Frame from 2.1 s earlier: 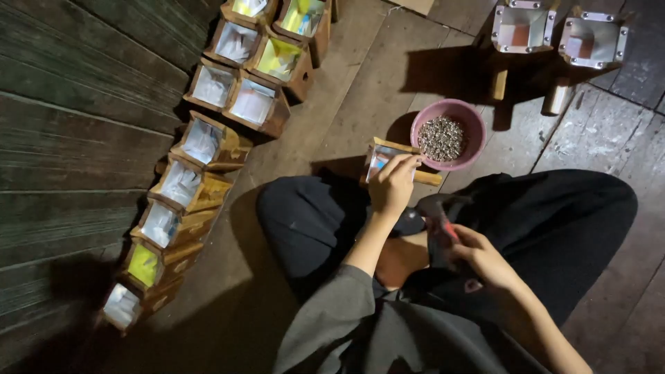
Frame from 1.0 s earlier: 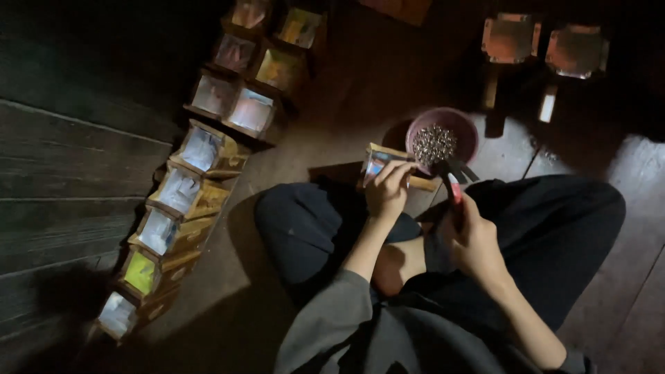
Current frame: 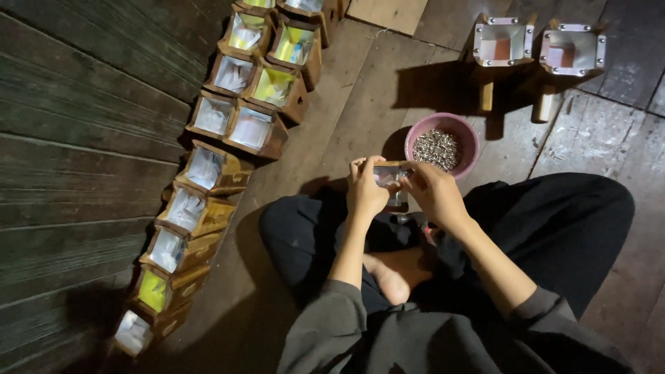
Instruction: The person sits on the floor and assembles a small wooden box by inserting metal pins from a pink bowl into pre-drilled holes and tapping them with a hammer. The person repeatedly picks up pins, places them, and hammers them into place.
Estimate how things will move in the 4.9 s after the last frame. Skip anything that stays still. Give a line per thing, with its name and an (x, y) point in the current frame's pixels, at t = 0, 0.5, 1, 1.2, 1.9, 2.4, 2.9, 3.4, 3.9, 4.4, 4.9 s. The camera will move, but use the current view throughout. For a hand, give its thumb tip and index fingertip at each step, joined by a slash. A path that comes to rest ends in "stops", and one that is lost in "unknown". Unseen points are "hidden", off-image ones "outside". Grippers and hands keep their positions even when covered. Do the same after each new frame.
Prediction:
claw hammer with red and black handle: (429, 235) (429, 235) (429, 235) (429, 235) (429, 235) (429, 235) (429, 235) (429, 229) (452, 202) (418, 193) (428, 192)
right hand: (401, 181)/(402, 166) (445, 143)/(448, 141) (454, 162)/(456, 161) (457, 161)/(458, 161) (413, 170)/(419, 163) (396, 170)/(405, 176) (421, 160)/(419, 178) (410, 234)/(424, 234) (458, 235)/(453, 194) (430, 226)/(427, 188) (433, 223)/(434, 188)

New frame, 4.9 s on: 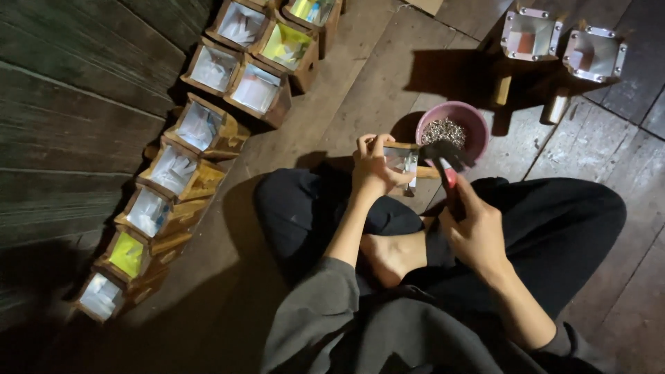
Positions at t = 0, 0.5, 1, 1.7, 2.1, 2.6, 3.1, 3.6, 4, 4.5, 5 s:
claw hammer with red and black handle: (450, 178) (465, 182) (462, 183) (467, 209) (431, 221) (423, 228) (423, 228) (423, 228) (421, 224) (430, 226) (426, 203)
small wooden box with clear top: (399, 166) (399, 168) (400, 166) (398, 164) (406, 151) (399, 148) (399, 150) (409, 169) stops
left hand: (407, 177)/(391, 144) (405, 182)/(389, 143) (405, 178)/(391, 142) (394, 160)/(373, 129) (414, 136)/(426, 128) (437, 172)/(459, 168) (399, 180)/(402, 186) (375, 159)/(374, 160) (385, 157)/(385, 157) stops
right hand: (446, 210)/(453, 175) (463, 215)/(467, 178) (456, 212)/(464, 174) (457, 235)/(462, 206) (426, 225)/(422, 229) (457, 196)/(446, 181) (413, 182)/(408, 162) (419, 192)/(418, 188) (408, 226)/(427, 227) (440, 250)/(433, 237) (423, 223)/(425, 192)

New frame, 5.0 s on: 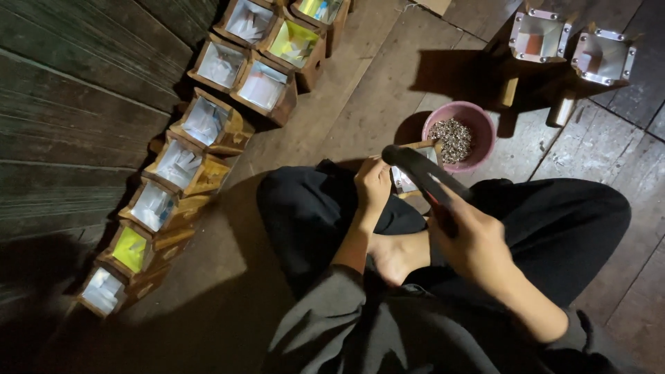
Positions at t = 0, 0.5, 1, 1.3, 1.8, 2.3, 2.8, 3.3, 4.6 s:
claw hammer with red and black handle: (436, 201) (440, 194) (428, 233) (420, 232) (422, 226) stops
small metal pin: hidden hidden hidden hidden hidden hidden (469, 145) (472, 131) (394, 158)
left hand: (389, 154)/(393, 159) (393, 156)/(397, 159) (401, 160)/(404, 157) (406, 163)/(402, 147) (408, 163)/(415, 155) (402, 163)/(410, 159) (415, 183)/(381, 167) (419, 202)/(387, 167) (426, 195)/(388, 170)
right hand: (431, 221)/(434, 190) (432, 214)/(442, 177) (431, 259)/(419, 241) (423, 261)/(427, 236) (422, 226)/(428, 228) (461, 158)/(465, 159) (468, 146)/(473, 139) (467, 129)/(471, 129) (393, 161)/(398, 165)

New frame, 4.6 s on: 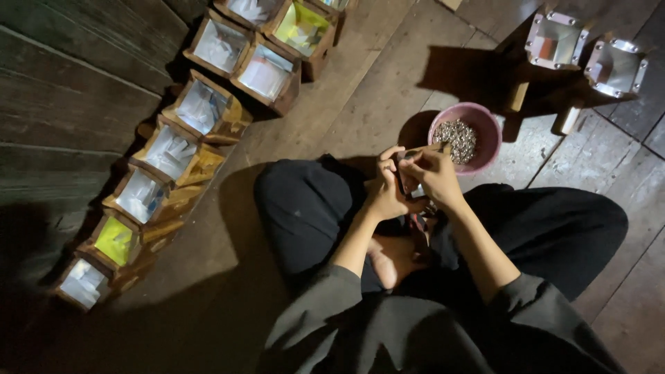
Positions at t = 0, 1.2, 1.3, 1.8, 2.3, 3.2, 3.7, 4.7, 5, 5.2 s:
claw hammer with red and black handle: (420, 231) (412, 230) (422, 224) (483, 223) (436, 183) (434, 189) (437, 189) (411, 258) (419, 250) (420, 252)
small wooden box with clear top: (421, 173) (423, 168) (423, 167) (421, 167) (417, 169) (424, 166) (428, 164) (437, 161) (438, 161) (443, 161)
left hand: (433, 200)/(396, 172) (430, 194)/(392, 167) (431, 194)/(392, 166) (432, 190)/(391, 164) (429, 193)/(392, 162) (434, 197)/(397, 156) (438, 192)/(401, 158) (433, 169)/(437, 142) (432, 159)/(432, 137) (440, 167)/(439, 141)
right hand: (400, 164)/(405, 168) (395, 234)/(411, 229) (404, 223)/(415, 222) (471, 250)/(478, 223) (436, 206)/(438, 177) (436, 211)/(439, 189) (440, 212)/(442, 192) (417, 283)/(409, 257) (422, 271)/(421, 245) (431, 274)/(417, 240)

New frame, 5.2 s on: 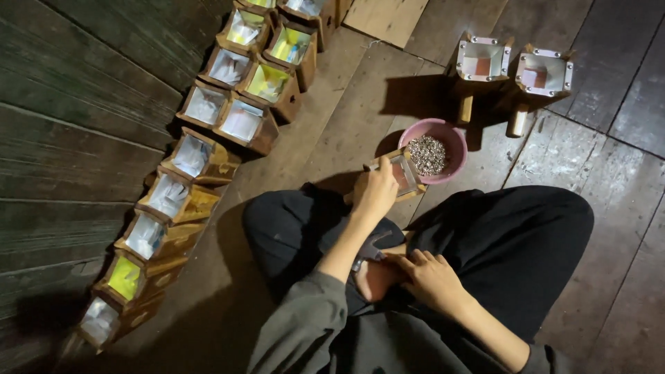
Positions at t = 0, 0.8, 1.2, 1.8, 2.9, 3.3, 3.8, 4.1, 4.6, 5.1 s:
claw hammer with red and black handle: (389, 262) (394, 265) (394, 265) (394, 265) (394, 265) (393, 261) (414, 252) (486, 185) (471, 167) (457, 204)
small wooden box with clear top: (396, 176) (391, 176) (392, 176) (382, 171) stops
left hand: (394, 182)/(389, 158) (402, 208)/(384, 200) (399, 204)/(384, 202) (386, 184)/(376, 190) (406, 156)/(404, 153) (408, 156)/(408, 150) (409, 157)/(408, 151) stops
right hand: (405, 284)/(387, 252) (416, 195)/(410, 193) (406, 196)/(425, 188) (403, 173)/(403, 167) (401, 171)/(400, 163) (385, 276)/(398, 262) (415, 287)/(409, 263) (471, 215)/(482, 180) (455, 194)/(465, 166) (448, 232)/(453, 210)

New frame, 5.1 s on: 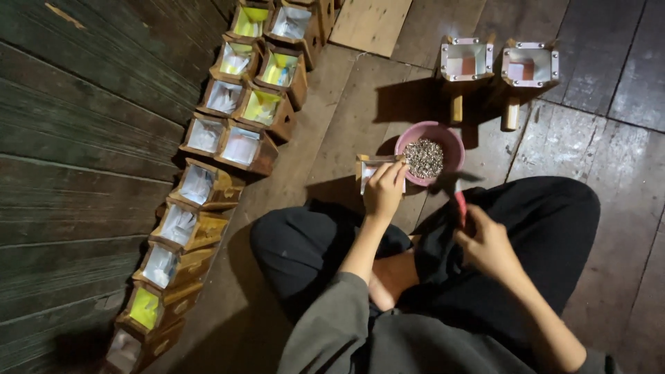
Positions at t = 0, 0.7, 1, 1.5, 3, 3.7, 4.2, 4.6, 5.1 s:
claw hammer with red and black handle: (460, 205) (395, 271) (404, 272) (404, 272) (404, 272) (402, 263) (462, 234) (432, 185) (431, 192)
left hand: (407, 168)/(406, 163) (403, 180)/(388, 159) (398, 182)/(390, 161) (398, 182)/(388, 161) (401, 179)/(387, 162) (403, 178)/(387, 160) (402, 179)/(387, 161) (406, 181)/(387, 162) (398, 181)/(386, 162)
right hand: (456, 234)/(458, 211) (401, 283)/(405, 271) (409, 177)/(414, 159) (409, 157)/(405, 154) (397, 166)/(404, 169) (400, 280)/(409, 268) (473, 262)/(463, 246) (433, 215)/(435, 187) (433, 217)/(433, 190)

